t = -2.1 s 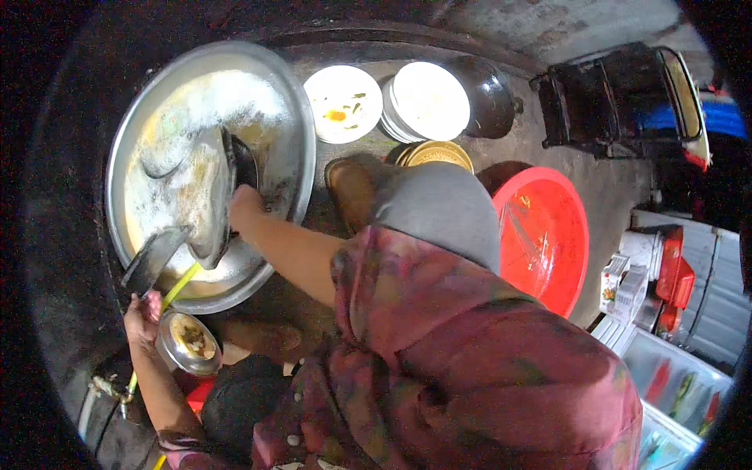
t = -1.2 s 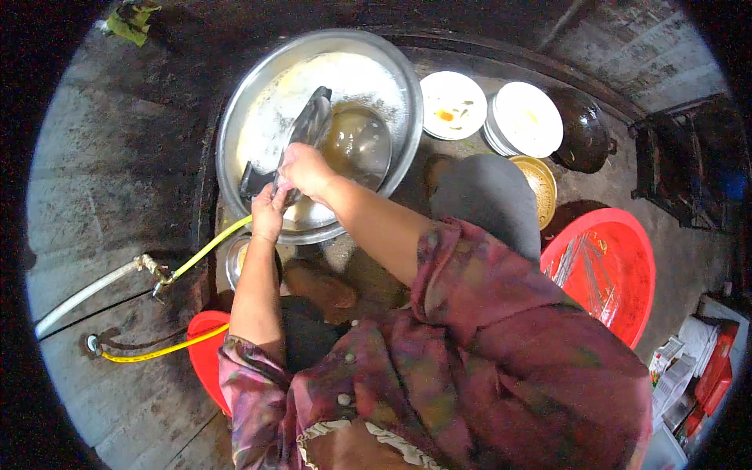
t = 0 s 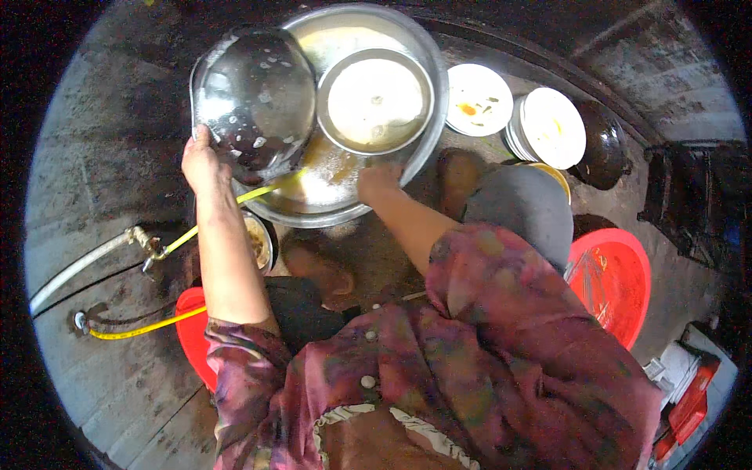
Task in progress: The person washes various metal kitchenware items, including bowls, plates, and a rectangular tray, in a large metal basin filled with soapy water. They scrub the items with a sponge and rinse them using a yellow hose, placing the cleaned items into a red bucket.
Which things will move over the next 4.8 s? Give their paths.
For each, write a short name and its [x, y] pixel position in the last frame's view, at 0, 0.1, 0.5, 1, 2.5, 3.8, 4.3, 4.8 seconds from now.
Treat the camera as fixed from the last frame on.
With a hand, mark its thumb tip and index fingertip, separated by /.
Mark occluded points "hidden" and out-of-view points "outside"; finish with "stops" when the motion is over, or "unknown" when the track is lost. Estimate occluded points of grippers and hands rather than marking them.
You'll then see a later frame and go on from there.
scalloped steel bowl: [253, 106] [248, 105] [227, 110] [274, 152] [254, 184] [264, 186] stops
dark steel wool scourer: hidden hidden hidden hidden hidden [321, 212] [328, 147] [262, 176]
left hand: [201, 126]/[209, 123] [195, 128]/[203, 123] [186, 141]/[198, 133] [215, 184]/[223, 175] [216, 213]/[224, 206] [234, 218]/[241, 211] [238, 218]/[244, 211] [244, 222]/[246, 212]
right hand: [369, 181]/[370, 178] [366, 181]/[368, 178] [349, 71]/[353, 60] [537, 286]/[537, 279] [335, 246]/[319, 239] [358, 224]/[355, 226] [364, 162]/[358, 158] [299, 164]/[288, 163]

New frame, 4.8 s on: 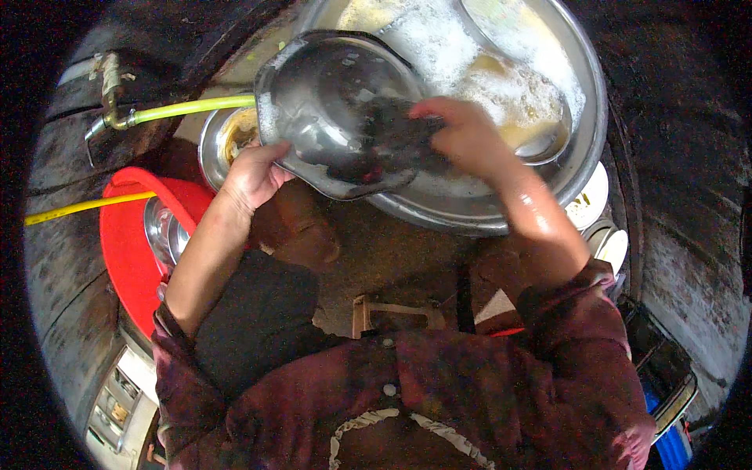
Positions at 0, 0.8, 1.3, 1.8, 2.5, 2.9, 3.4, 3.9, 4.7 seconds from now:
scalloped steel bowl: [341, 114] [347, 114] [344, 108] [388, 127] [379, 138] [316, 96] [314, 107] [328, 102] [341, 112]
dark steel wool scourer: [405, 129] [394, 90] [401, 100] [498, 176] [468, 181] [420, 227] [352, 291] hidden hidden
pale wet dishcloth: hidden hidden hidden hidden hidden hidden hidden [448, 164] [314, 122]
left hand: [285, 143]/[295, 127] [295, 151]/[304, 131] [298, 149]/[307, 122] [355, 185]/[362, 180] [315, 146]/[320, 144] [255, 112]/[256, 94] [258, 129]/[253, 98] [278, 131]/[277, 99] [295, 145]/[296, 103]
right hand: [439, 139]/[418, 118] [395, 88]/[392, 76] [422, 89]/[413, 67] [493, 121]/[481, 122] [457, 170]/[469, 161] [426, 278]/[416, 258] [487, 169]/[491, 158] [459, 166]/[458, 137] [350, 149]/[338, 119]

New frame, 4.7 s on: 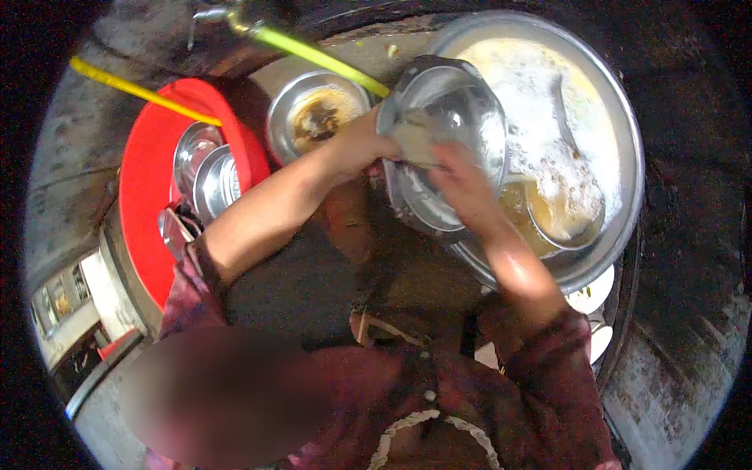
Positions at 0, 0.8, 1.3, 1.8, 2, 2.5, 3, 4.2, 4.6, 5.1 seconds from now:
scalloped steel bowl: [447, 143] [455, 161] [464, 176] [521, 141] [519, 170] [486, 97] [468, 106] [174, 253] [176, 237] [180, 235]
pale wet dishcloth: [415, 139] [430, 189] [513, 188] [598, 193] [595, 122] [602, 148] [559, 87] [522, 234] [514, 212] [498, 191]
left hand: [396, 151]/[408, 114] [384, 158]/[391, 125] [414, 158]/[414, 128] [526, 199]/[521, 185] [552, 157]/[538, 147] [452, 65]/[460, 67] [467, 99]/[472, 105] [163, 246]/[161, 245] [194, 241]/[186, 242] [273, 131]/[282, 117]
right hand: [436, 177]/[436, 147] [442, 207]/[440, 190] [525, 207]/[521, 202] [607, 166]/[598, 163] [592, 138]/[602, 126] [602, 162]/[601, 154] [536, 125]/[555, 101] [532, 244]/[530, 243] [525, 207]/[523, 198] [500, 179]/[505, 176]

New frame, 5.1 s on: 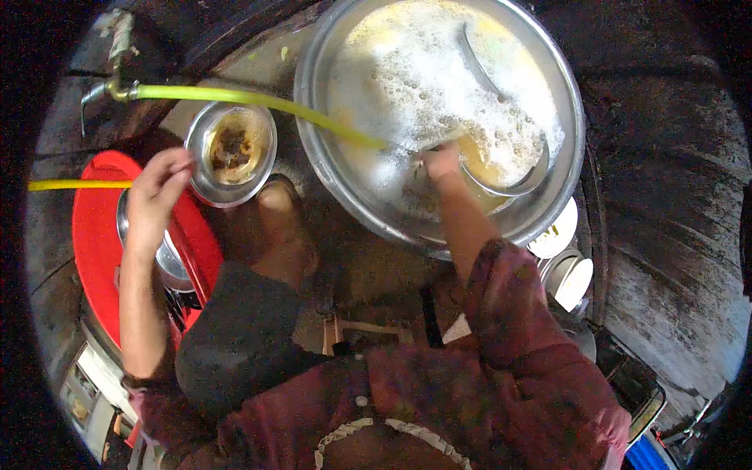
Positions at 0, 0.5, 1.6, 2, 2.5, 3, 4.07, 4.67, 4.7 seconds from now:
scalloped steel bowl: hidden [431, 113] [361, 85] [388, 100] [373, 92] [383, 97] [438, 167] [426, 152] [428, 155]
pale wet dishcloth: [430, 159] [440, 155] [454, 179] [356, 95] [483, 97] [470, 42] [511, 208] [480, 204] [483, 204]
left hand: [182, 178]/[186, 160] [371, 151]/[382, 113] [297, 74]/[309, 73] [343, 106]/[352, 87] [299, 95]/[327, 73] [304, 97]/[334, 81] [385, 190]/[397, 183] [338, 145]/[338, 120] [342, 145]/[344, 125]
right hand: [428, 145]/[434, 141] [453, 129]/[458, 125] [461, 173]/[455, 168] [378, 117]/[373, 90] [472, 102]/[474, 92] [460, 60]/[472, 36] [531, 153]/[493, 144] [476, 185]/[476, 182] [480, 186]/[483, 180]

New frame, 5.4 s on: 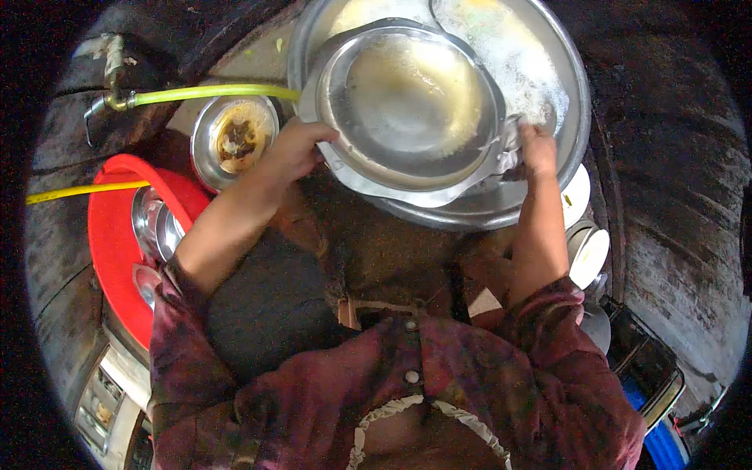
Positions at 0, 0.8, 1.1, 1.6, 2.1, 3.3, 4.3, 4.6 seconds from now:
scalloped steel bowl: [405, 112] [377, 106] [386, 101] [448, 111] [138, 252] [151, 300] [144, 279] [144, 279]
round flat-bottomed steel pan: [516, 113] [516, 113] [516, 113] [516, 113] [516, 113] [505, 114] [510, 97] [383, 97]
pale wet dishcloth: [510, 143] [353, 141] [441, 112] [452, 173] [440, 188] [452, 178] [452, 178] [436, 158]
left hand: [334, 133]/[341, 120] [322, 121]/[327, 108] [344, 98]/[341, 74] [392, 125]/[429, 68] [162, 195]/[153, 168] [164, 277]/[169, 270] [343, 123]/[350, 124] [327, 124]/[332, 111]
right hand: [519, 120]/[518, 126] [379, 150]/[373, 131] [467, 133]/[467, 117] [460, 164]/[457, 151] [468, 169]/[467, 157] [495, 152]/[491, 151] [576, 120]/[575, 115] [466, 108]/[463, 106]

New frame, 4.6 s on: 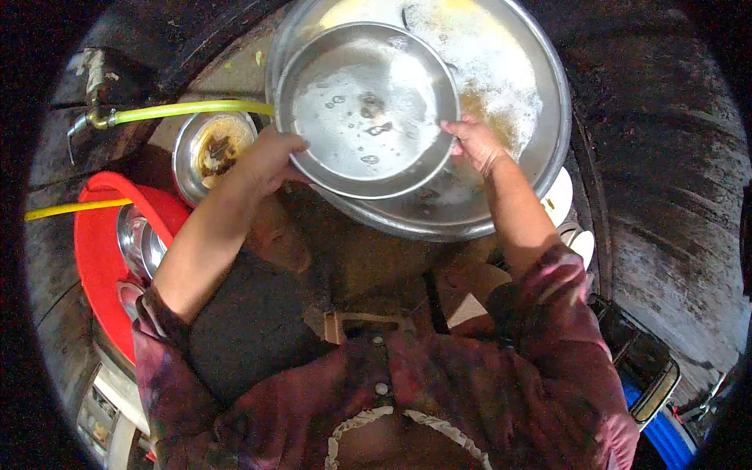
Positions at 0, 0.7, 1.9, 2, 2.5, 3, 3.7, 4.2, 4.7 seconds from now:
round flat-bottomed steel pan: [367, 110] [349, 110] [372, 128] [369, 124] [393, 104] [337, 90] [342, 107] [249, 107] [100, 290]
pale wet dishcloth: [419, 171] [374, 118] [445, 131] [459, 122] [452, 147] [445, 168] [413, 59] [390, 164] [419, 178]
left hand: [310, 138]/[315, 124] [311, 139]/[307, 115] [324, 153]/[321, 124] [324, 151]/[325, 127] [360, 171]/[371, 146] [281, 89]/[299, 82] [307, 97]/[323, 85] [237, 111]/[256, 89] [92, 367]/[82, 340]
right hand: [450, 120]/[447, 117] [382, 133]/[375, 108] [449, 141]/[461, 130] [448, 142]/[456, 134] [466, 90]/[453, 104] [441, 166]/[444, 157] [409, 75]/[404, 61] [403, 178]/[390, 156] [429, 179]/[434, 166]

